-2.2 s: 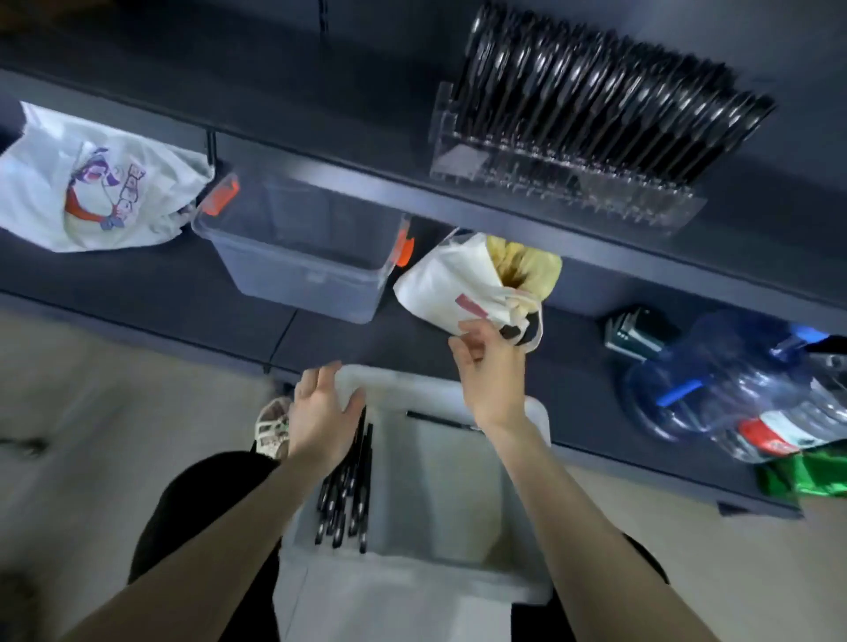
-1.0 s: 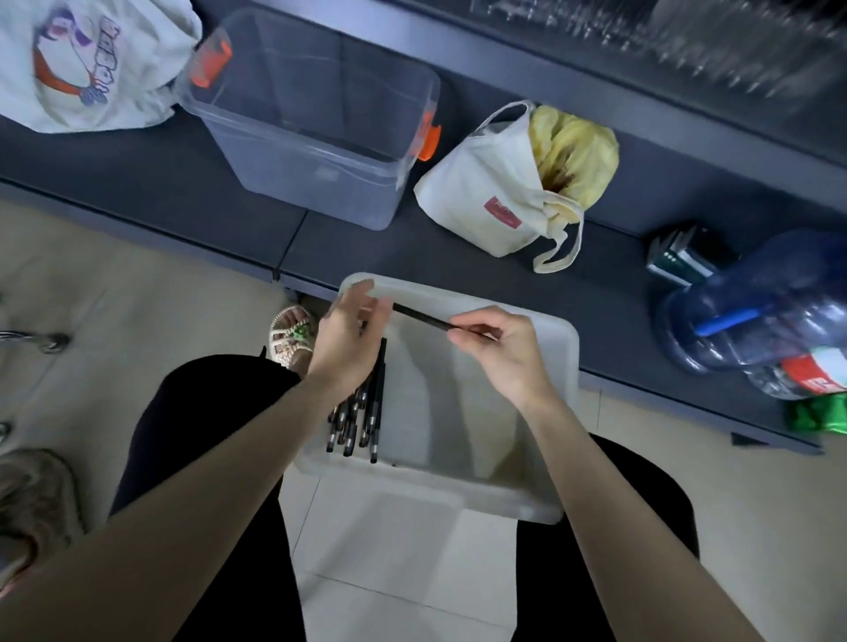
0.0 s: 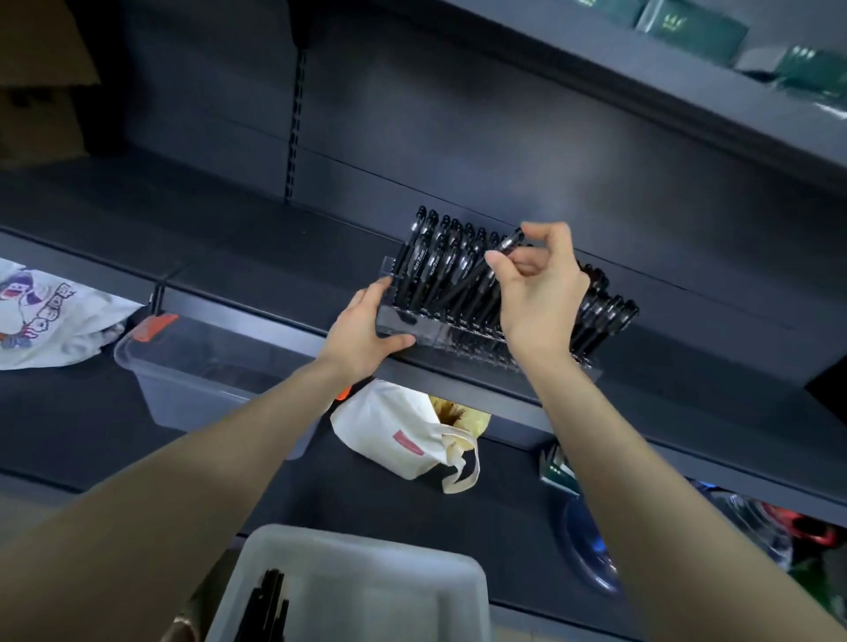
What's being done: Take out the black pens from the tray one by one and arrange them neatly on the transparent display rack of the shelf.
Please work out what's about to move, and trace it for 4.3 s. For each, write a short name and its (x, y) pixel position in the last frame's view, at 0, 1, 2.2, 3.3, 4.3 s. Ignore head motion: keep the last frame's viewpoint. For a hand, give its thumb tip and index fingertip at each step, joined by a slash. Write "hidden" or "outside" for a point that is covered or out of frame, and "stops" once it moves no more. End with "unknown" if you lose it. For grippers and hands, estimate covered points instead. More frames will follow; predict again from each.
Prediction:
black pen: (479, 269) (439, 276) hidden hidden hidden
black pen: hidden hidden outside (386, 493) (470, 277)
left hand: (413, 336)/(390, 276) (401, 329)/(389, 278) outside/(210, 641) (322, 500)/(331, 497) (397, 326)/(389, 286)
right hand: (491, 246)/(519, 228) (462, 267)/(453, 248) outside (408, 497)/(418, 480) (487, 253)/(504, 235)

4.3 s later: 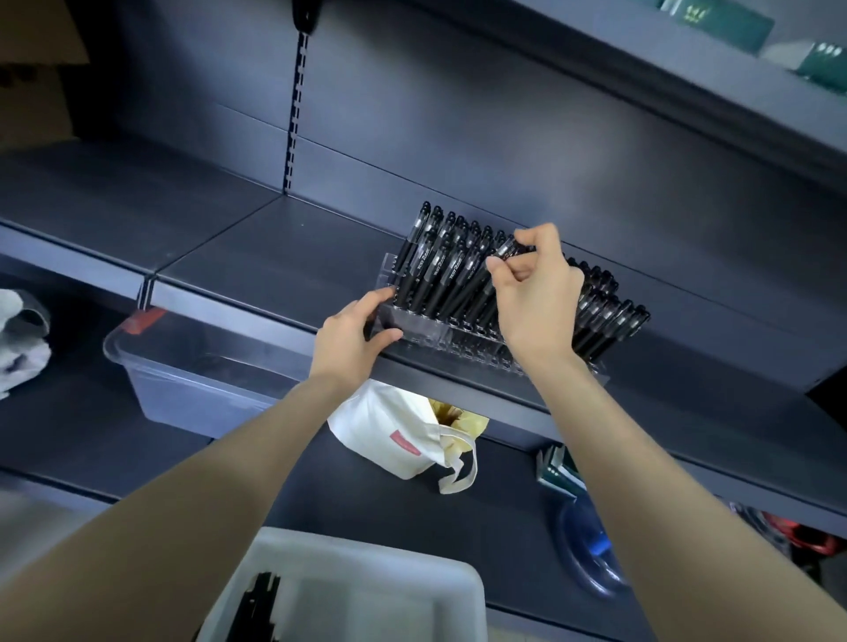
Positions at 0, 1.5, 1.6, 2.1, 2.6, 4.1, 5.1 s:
black pen: hidden hidden hidden outside outside (485, 288) hidden
left hand: (398, 327)/(391, 285) outside outside outside (241, 639)/(240, 597) (395, 323)/(383, 276) (236, 612)/(220, 569)
right hand: (494, 253)/(513, 234) outside/(304, 624) outside outside outside/(307, 641) (504, 271)/(507, 243) (348, 530)/(356, 505)

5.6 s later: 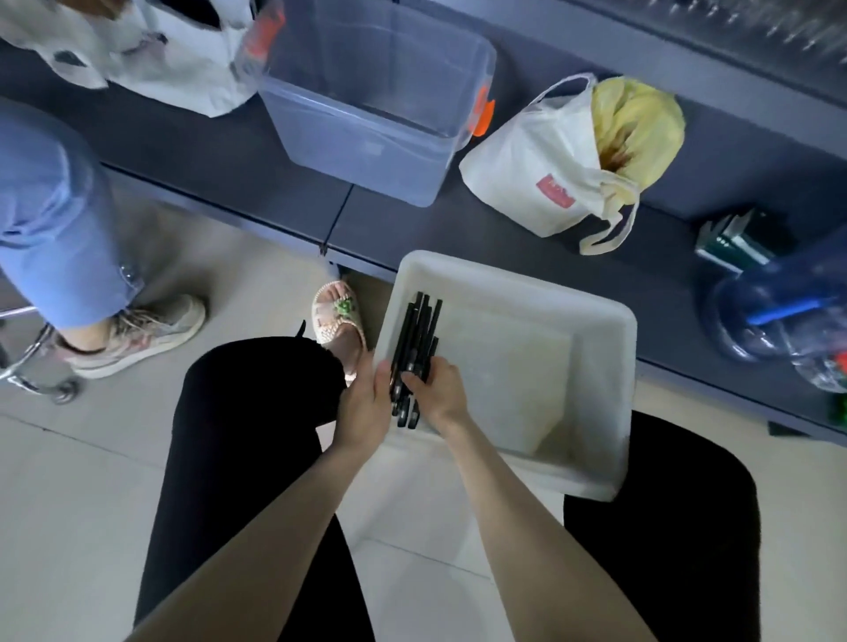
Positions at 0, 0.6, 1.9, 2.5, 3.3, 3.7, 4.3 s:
black pen: hidden (421, 372) outside outside hidden hidden hidden
black pen: hidden hidden hidden hidden (445, 389) (433, 382) (430, 339)
left hand: (384, 362)/(381, 344) (385, 358)/(385, 350) outside outside (432, 277)/(412, 248) (399, 345)/(380, 339) (390, 346)/(385, 337)
right hand: (401, 372)/(418, 367) (423, 376)/(423, 382) outside outside (548, 251)/(549, 234) (423, 373)/(432, 368) (422, 378)/(418, 373)

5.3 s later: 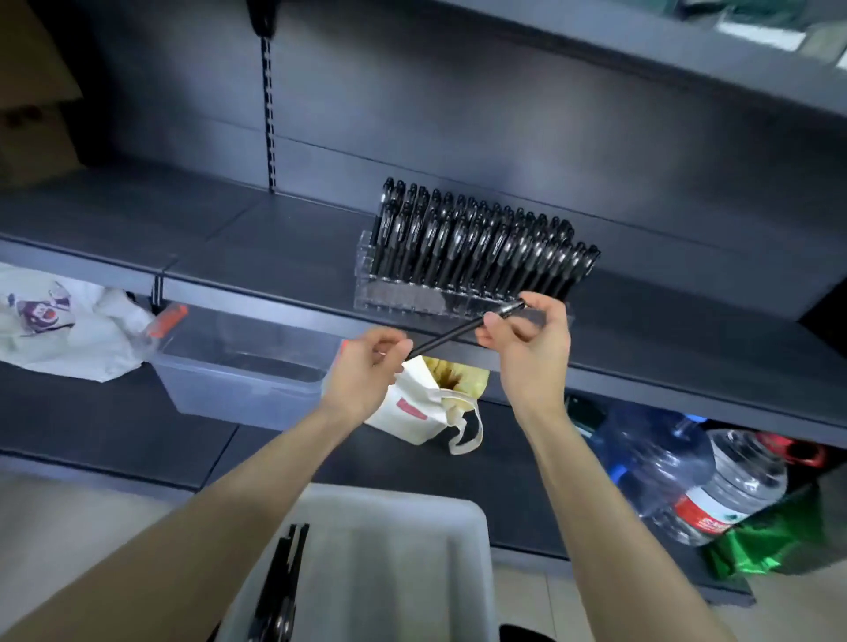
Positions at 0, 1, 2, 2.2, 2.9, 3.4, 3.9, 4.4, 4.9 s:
black pen: (463, 328) (469, 248) hidden hidden hidden hidden hidden hidden hidden
black pen: hidden hidden hidden hidden (275, 588) (312, 585) (421, 421) (530, 240) (494, 247)
left hand: (407, 339)/(409, 342) (398, 294)/(359, 254) (341, 383)/(317, 347) (279, 505)/(260, 478) (232, 609)/(241, 617) (243, 599)/(239, 585) (362, 438)/(373, 436) (407, 302)/(361, 262) (395, 287)/(365, 257)
right hand: (492, 312)/(520, 298) (481, 233)/(484, 215) (436, 328)/(446, 308) (378, 452)/(383, 435) (265, 609)/(276, 605) (325, 602)/(319, 610) (448, 417)/(461, 406) (553, 218)/(564, 211) (506, 226)/(511, 218)

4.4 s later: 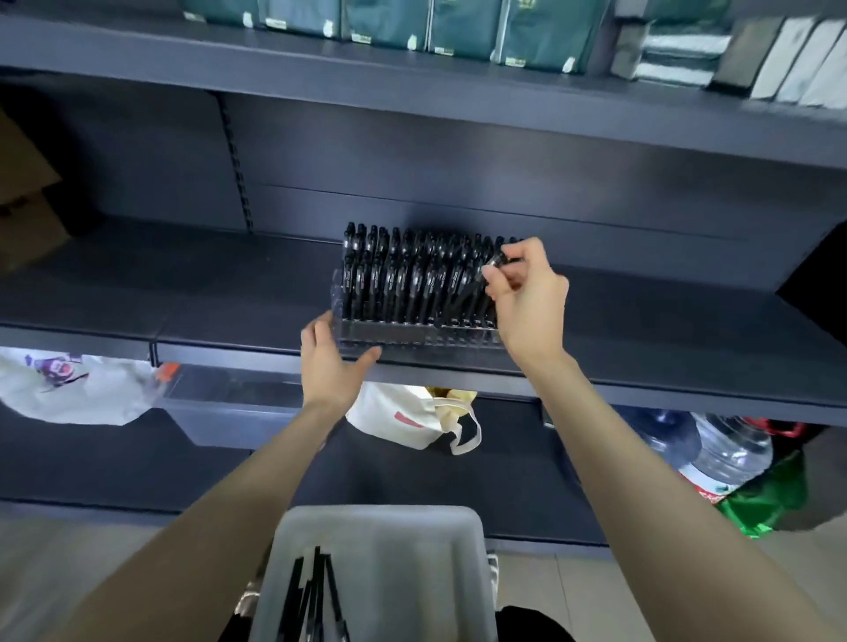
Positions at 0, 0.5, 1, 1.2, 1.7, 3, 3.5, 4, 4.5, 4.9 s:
black pen: (474, 285) (448, 286) (443, 289) hidden hidden hidden hidden hidden hidden hidden
black pen: (335, 598) (335, 598) (335, 598) (335, 598) (335, 598) (384, 483) (483, 300) (459, 290) (456, 294) hidden
left hand: (376, 345)/(330, 311) (367, 327)/(337, 300) (365, 328)/(336, 298) (356, 344)/(321, 308) (291, 547)/(274, 532) (344, 482)/(351, 478) (386, 339)/(339, 305) (369, 329)/(329, 300) (365, 338)/(323, 303) (311, 448)/(290, 427)
right hand: (491, 263)/(501, 255) (456, 267)/(461, 257) (449, 276)/(450, 261) (441, 300)/(447, 284) (351, 537)/(355, 525) (407, 478)/(413, 478) (501, 284)/(515, 274) (467, 272)/(468, 255) (463, 283)/(464, 260) (403, 401)/(404, 384)

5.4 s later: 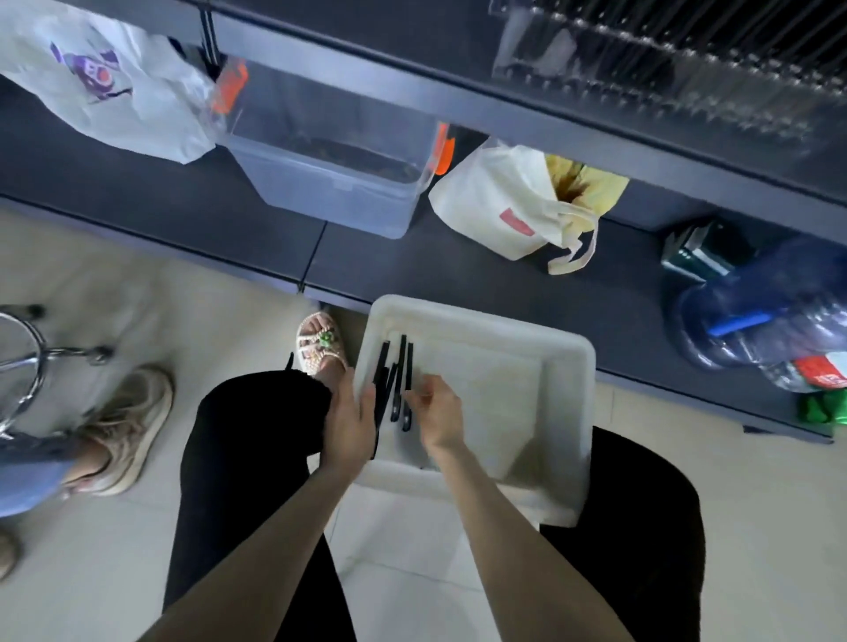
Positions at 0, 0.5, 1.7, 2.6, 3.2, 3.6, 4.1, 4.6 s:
black pen: (408, 385) (394, 375) outside outside hidden hidden hidden hidden
black pen: hidden hidden hidden hidden hidden hidden (385, 379) (428, 379)
left hand: (372, 376)/(361, 366) (358, 379)/(356, 364) (624, 50)/outside (581, 44)/outside (478, 210)/(437, 163) (366, 375)/(352, 359) (357, 386)/(362, 386) (369, 381)/(352, 360)
right hand: (409, 389)/(413, 384) (388, 409)/(382, 404) outside outside (692, 143)/(701, 110) (439, 370)/(437, 360) (371, 404)/(382, 400) (444, 395)/(429, 386)

